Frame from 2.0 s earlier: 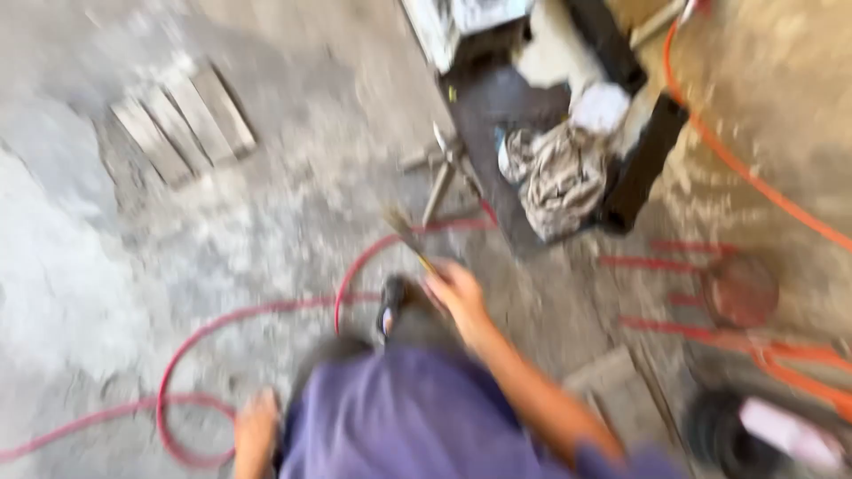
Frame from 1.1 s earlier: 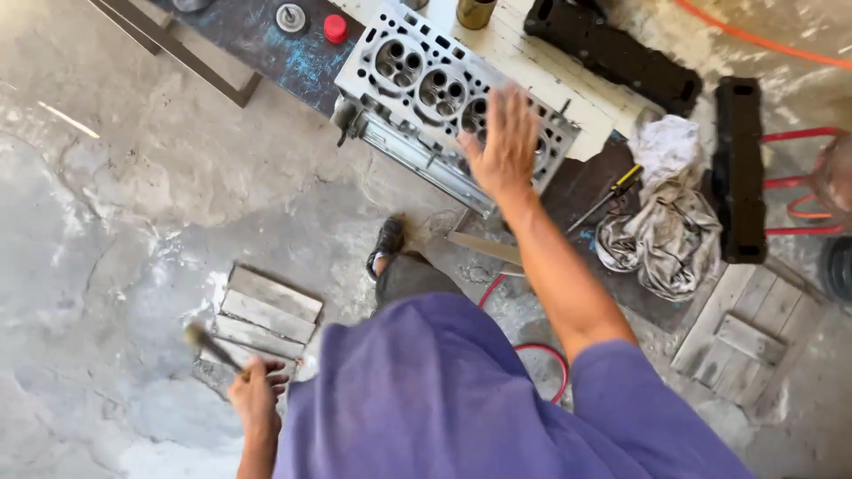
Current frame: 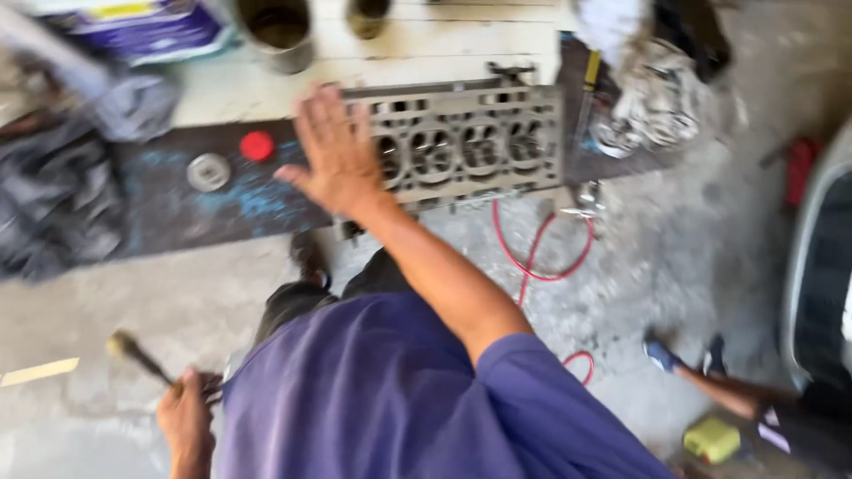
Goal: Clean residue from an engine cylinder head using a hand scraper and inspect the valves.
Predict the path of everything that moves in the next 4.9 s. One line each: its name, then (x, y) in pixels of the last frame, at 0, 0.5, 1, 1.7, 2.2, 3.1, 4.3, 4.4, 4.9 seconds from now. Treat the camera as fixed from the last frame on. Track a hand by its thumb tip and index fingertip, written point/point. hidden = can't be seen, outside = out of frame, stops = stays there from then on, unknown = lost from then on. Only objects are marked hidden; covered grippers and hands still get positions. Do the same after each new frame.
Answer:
paintbrush with yellow handle: (149, 365) (220, 312) (271, 287) (180, 333) (153, 354) (223, 301) (178, 213) (178, 205) (179, 183)
left hand: (190, 371)/(215, 376) (254, 317)/(273, 331) (305, 292)/(322, 308) (217, 339)/(227, 347) (188, 360)/(202, 386) (256, 312)/(271, 324) (207, 239)/(200, 246) (201, 243)/(201, 240) (172, 201)/(169, 196)
right hand: (277, 171)/(299, 102) (409, 161)/(421, 95) (530, 126)/(559, 78) (436, 190)/(483, 148) (292, 248)/(313, 190) (499, 210)/(542, 171) (358, 250)/(370, 196) (363, 248)/(375, 198) (434, 233)/(457, 191)

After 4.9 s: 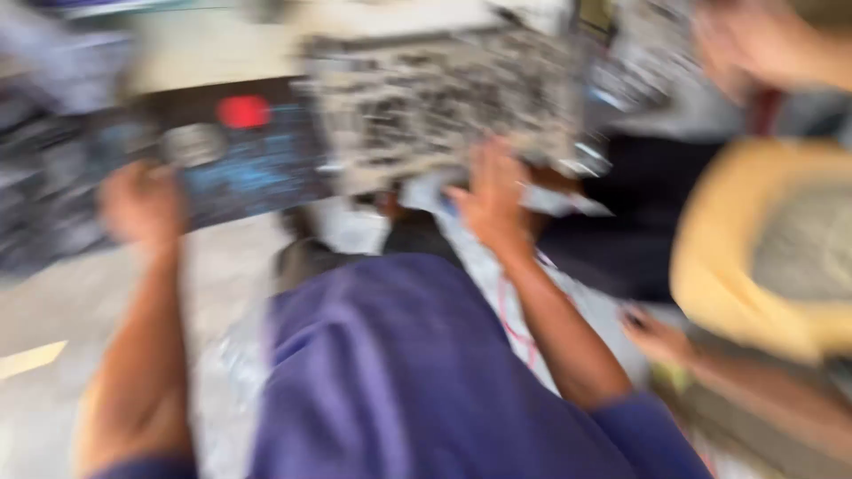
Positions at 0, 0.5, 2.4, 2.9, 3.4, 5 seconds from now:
paintbrush with yellow handle: (158, 155) (154, 128) (149, 138) stops
right hand: (450, 194)/(475, 149) (474, 163)/(512, 117) (408, 205)/(435, 160) unknown

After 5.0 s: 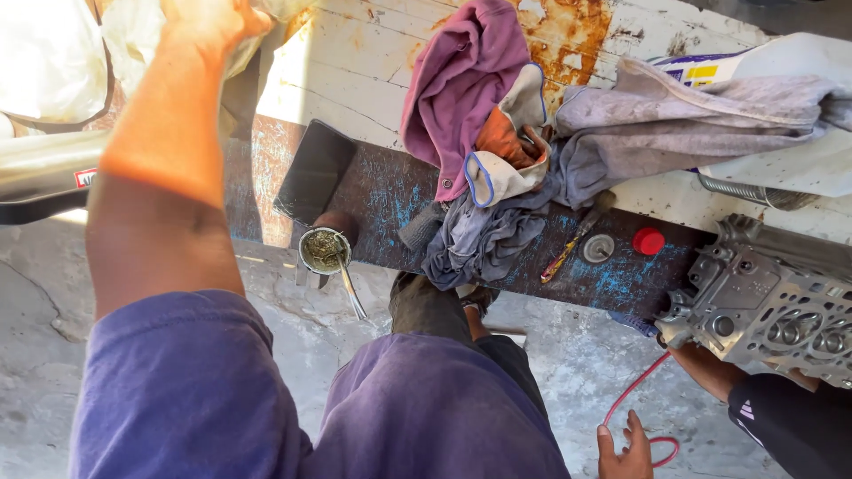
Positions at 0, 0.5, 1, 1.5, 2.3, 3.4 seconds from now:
yellow and white plastic bag: hidden hidden (284, 87) (272, 108) (390, 134) (377, 75)
right hand: (602, 424)/(634, 414) (595, 416)/(623, 404) (598, 416)/(617, 402) (558, 292)/(559, 289) (418, 178)/(427, 192) (385, 44)/(398, 25)

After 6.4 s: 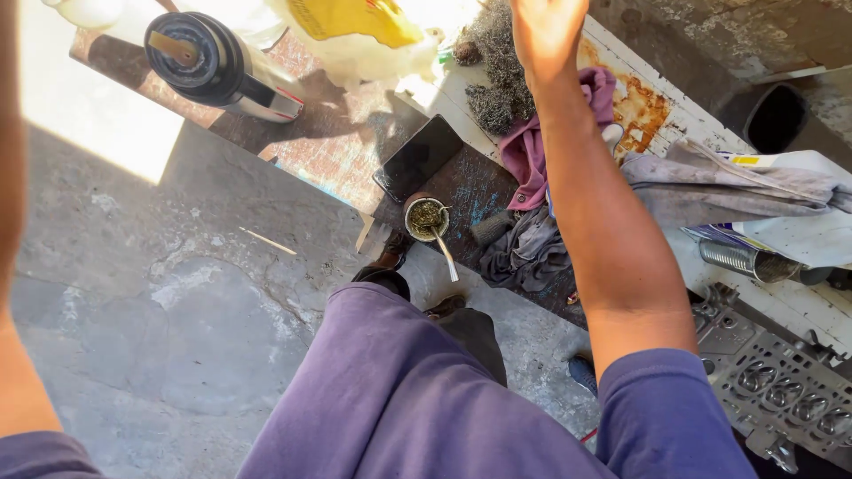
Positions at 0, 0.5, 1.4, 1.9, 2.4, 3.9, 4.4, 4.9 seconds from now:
metal hand scraper: hidden (386, 47) (555, 207) (615, 425) (638, 448) (660, 390) (681, 455) outside
gray abrasive pad: (491, 229) (491, 229) (491, 229) (491, 229) hidden hidden (516, 239) outside
right hand: (511, 29)/(512, 15) (431, 51)/(429, 46) (557, 258)/(561, 240) (607, 461)/(604, 437) outside/(632, 459) (653, 425)/(658, 401) outside/(672, 461) outside

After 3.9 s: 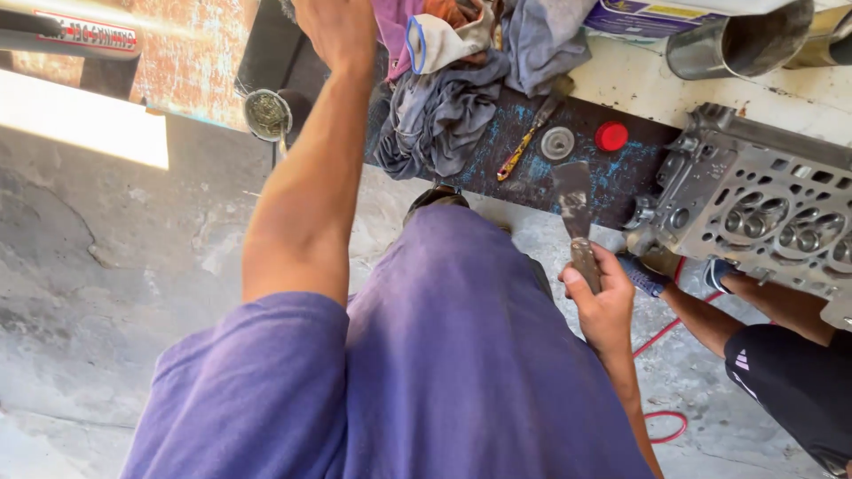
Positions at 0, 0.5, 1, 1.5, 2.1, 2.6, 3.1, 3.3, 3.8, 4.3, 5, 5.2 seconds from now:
metal hand scraper: (578, 229) (633, 306) (658, 387) (686, 396) (825, 273) (842, 226) outside outside outside (841, 291) (723, 253) (761, 240)
gray abrasive pad: hidden (382, 89) (835, 263) (715, 194) (574, 154) (598, 148) stops
right hand: (570, 271)/(583, 244) (614, 338)/(628, 316) (636, 419)/(653, 402) (669, 426)/(680, 407) (838, 305)/outside outside outside outside outside (817, 317)/(838, 299) (712, 280)/(715, 262) (745, 278)/(732, 259)

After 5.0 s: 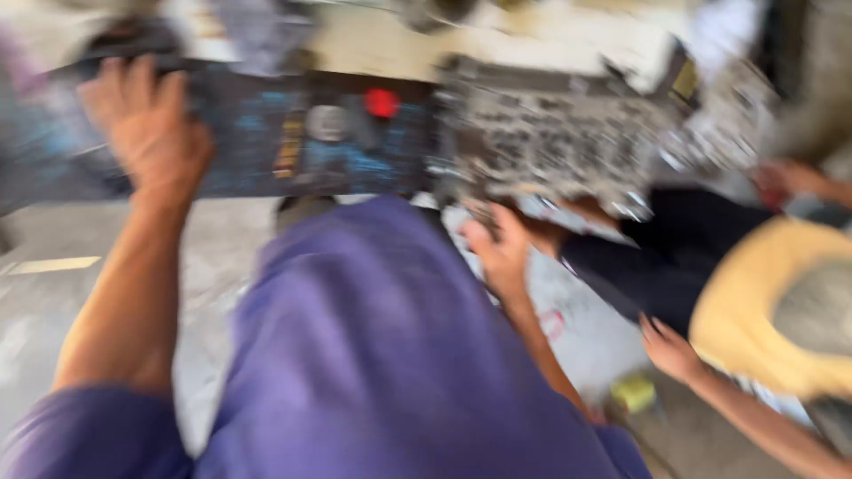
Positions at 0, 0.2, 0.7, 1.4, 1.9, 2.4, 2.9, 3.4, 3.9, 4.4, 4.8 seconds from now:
metal hand scraper: (475, 200) (493, 181) (499, 197) (530, 233) (557, 260) (574, 252) (577, 254) (567, 256) (562, 260) (577, 262) (586, 253)
left hand: (191, 123)/(183, 85) (311, 130)/(302, 102) (471, 164)/(468, 152) (471, 163)/(504, 128) (498, 222)/(524, 185) (518, 209)/(530, 191) (501, 217)/(506, 198) (492, 224)/(502, 199) (509, 222)/(514, 195) (556, 222)/(564, 188) (568, 221)/(567, 192)
right hand: (474, 227)/(476, 209) (490, 219)/(482, 203) (499, 232)/(502, 213) (538, 265)/(535, 251) (554, 276)/(554, 267) (573, 270)/(578, 262) (573, 273)/(581, 260) (564, 274)/(573, 265) (558, 279)/(568, 268) (572, 277)/(580, 268) (583, 269)/(589, 261)

